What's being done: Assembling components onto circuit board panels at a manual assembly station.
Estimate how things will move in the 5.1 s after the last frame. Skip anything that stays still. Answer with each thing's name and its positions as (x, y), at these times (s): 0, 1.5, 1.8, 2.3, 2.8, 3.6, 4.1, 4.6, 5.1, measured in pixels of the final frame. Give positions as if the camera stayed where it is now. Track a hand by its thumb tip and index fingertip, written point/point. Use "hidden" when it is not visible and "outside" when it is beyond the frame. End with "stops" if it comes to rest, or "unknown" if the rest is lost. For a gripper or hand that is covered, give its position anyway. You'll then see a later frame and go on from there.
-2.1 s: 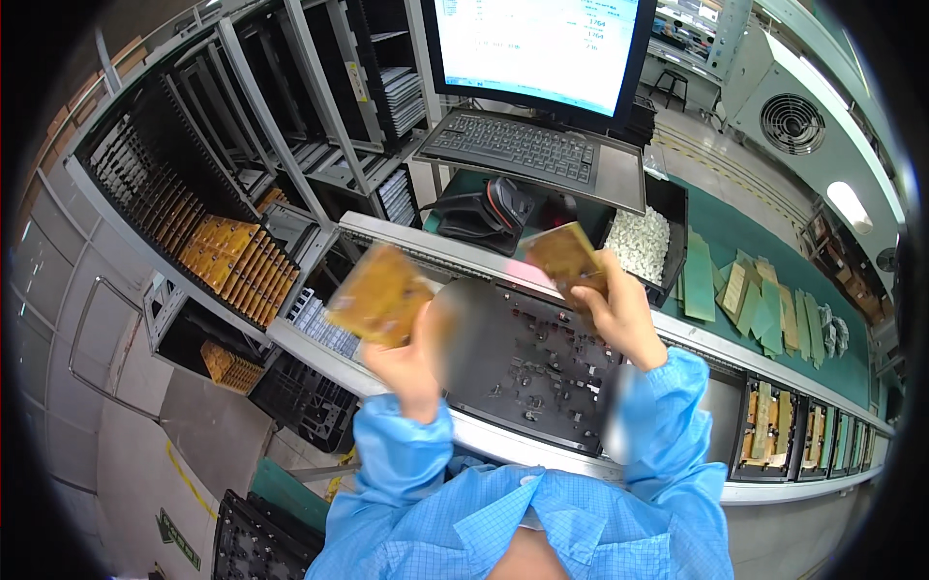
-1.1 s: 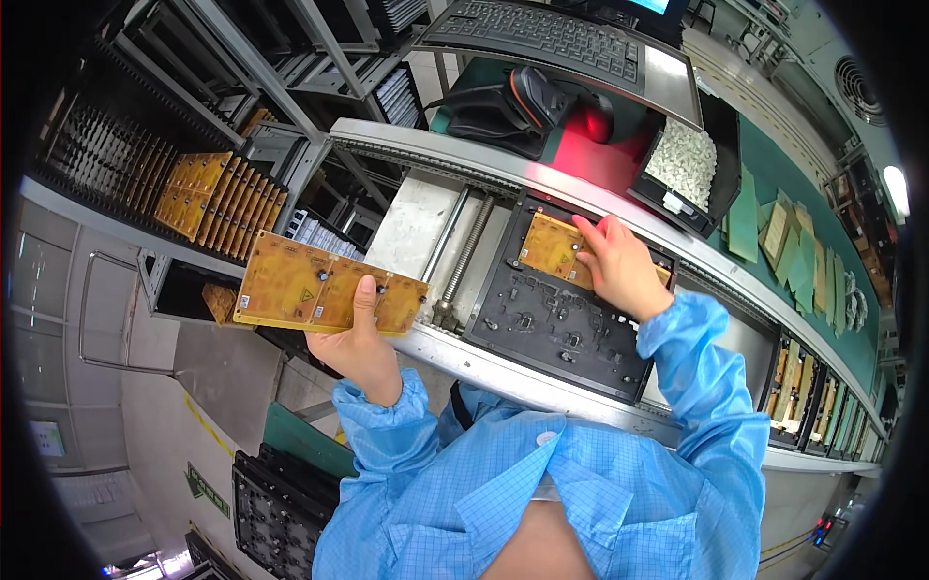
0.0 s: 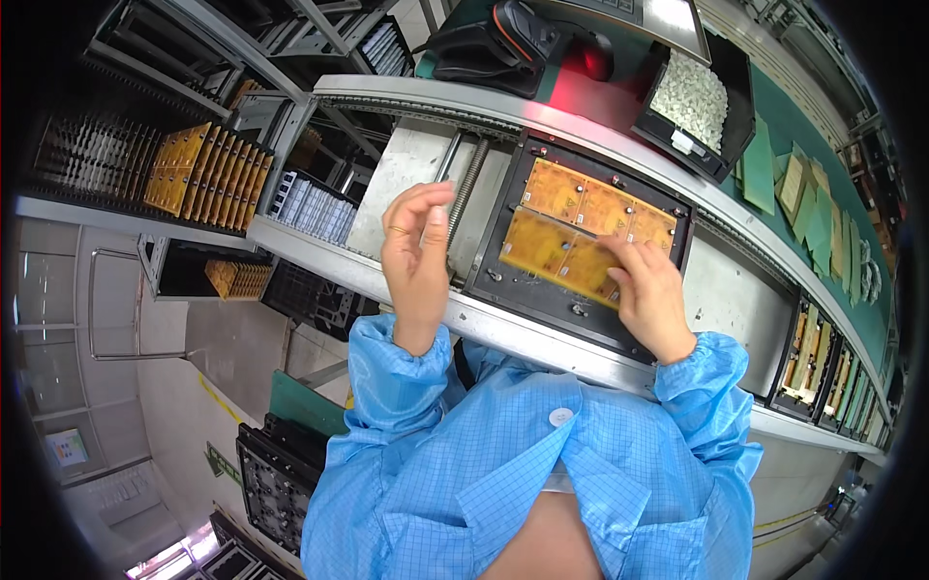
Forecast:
yellow circuit board panel: (572, 260) (592, 281) stops
left hand: (440, 212)/(448, 196) (536, 217)/(515, 200) (571, 279)/(583, 233) (575, 275)/(589, 233) (585, 321)/(583, 303) (604, 336)/(594, 291) (502, 288)/(510, 271) (506, 262)/(524, 264) (550, 170)/(543, 151)
right hand: (622, 273)/(607, 243) (613, 314)/(609, 275) (611, 262)/(634, 250) (618, 241)/(637, 262) (661, 349)/(660, 337) (669, 267)/(678, 275) (656, 319)/(640, 285) (631, 326)/(627, 291) (686, 225)/(702, 228)

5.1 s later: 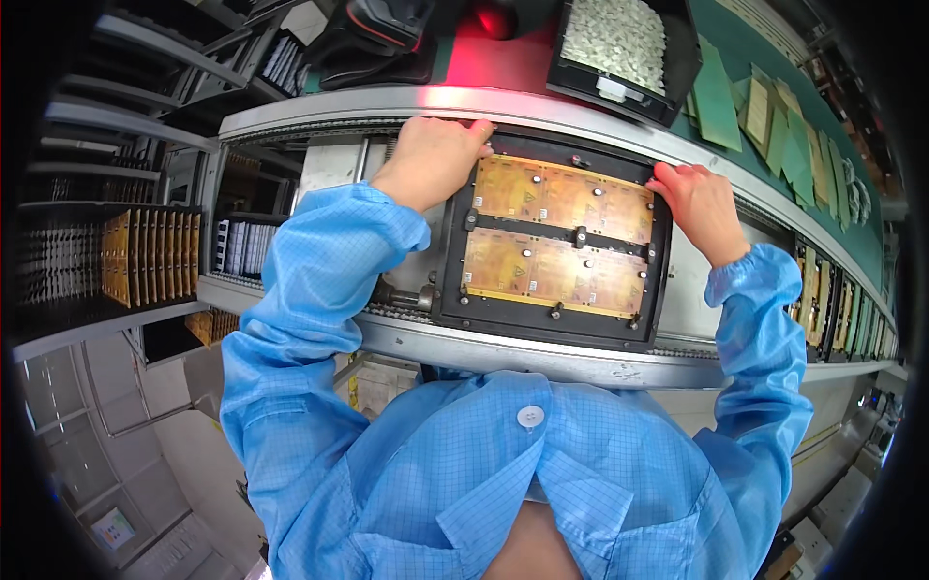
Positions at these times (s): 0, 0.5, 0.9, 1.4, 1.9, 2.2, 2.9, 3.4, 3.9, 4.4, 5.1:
small white connector: hidden hidden hidden hidden hidden hidden hidden (526, 223) (489, 195) (493, 178) (520, 161)
small white connector: hidden hidden hidden hidden hidden hidden (660, 223) (633, 143) (640, 169) (632, 187) (640, 189)
left hand: (484, 152)/(473, 132) (511, 162)/(480, 150) (560, 238)/(551, 177) (541, 221)/(537, 177) (500, 169)/(507, 152) (496, 166)/(506, 152) (561, 265)/(571, 246) (521, 233)/(534, 216) (487, 195)/(496, 187) (491, 184)/(500, 173) (509, 162)/(519, 152)
right hand: (653, 182)/(672, 182) (640, 173)/(670, 187) (579, 164)/(599, 165) (569, 55)/(584, 35) (608, 34)/(596, 23) (571, 147)/(563, 140) (666, 223)/(648, 219) (641, 151)/(631, 139) (653, 183)/(641, 169) (639, 189)/(637, 178) (607, 276)/(601, 255)

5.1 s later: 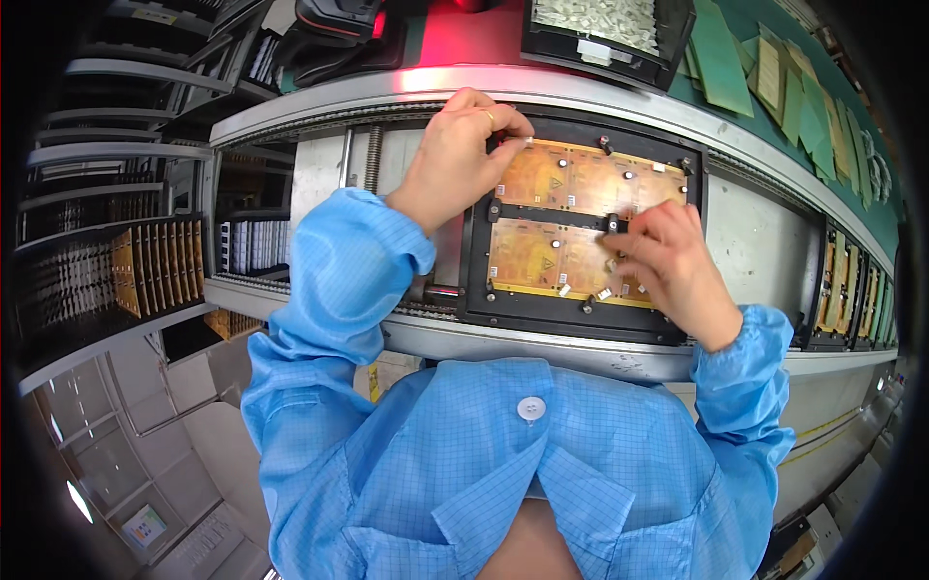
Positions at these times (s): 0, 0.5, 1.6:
small white connector: (527, 142) (536, 146) (546, 145)
small white connector: (611, 264) hidden (673, 245)
small white connector: (563, 290) (563, 290) (586, 292)
left hand: (515, 143)/(526, 132) (520, 148)/(533, 139) (579, 298)/(586, 271)
right hand: (630, 268)/(623, 245) (621, 286)/(606, 273) (681, 248)/(671, 235)

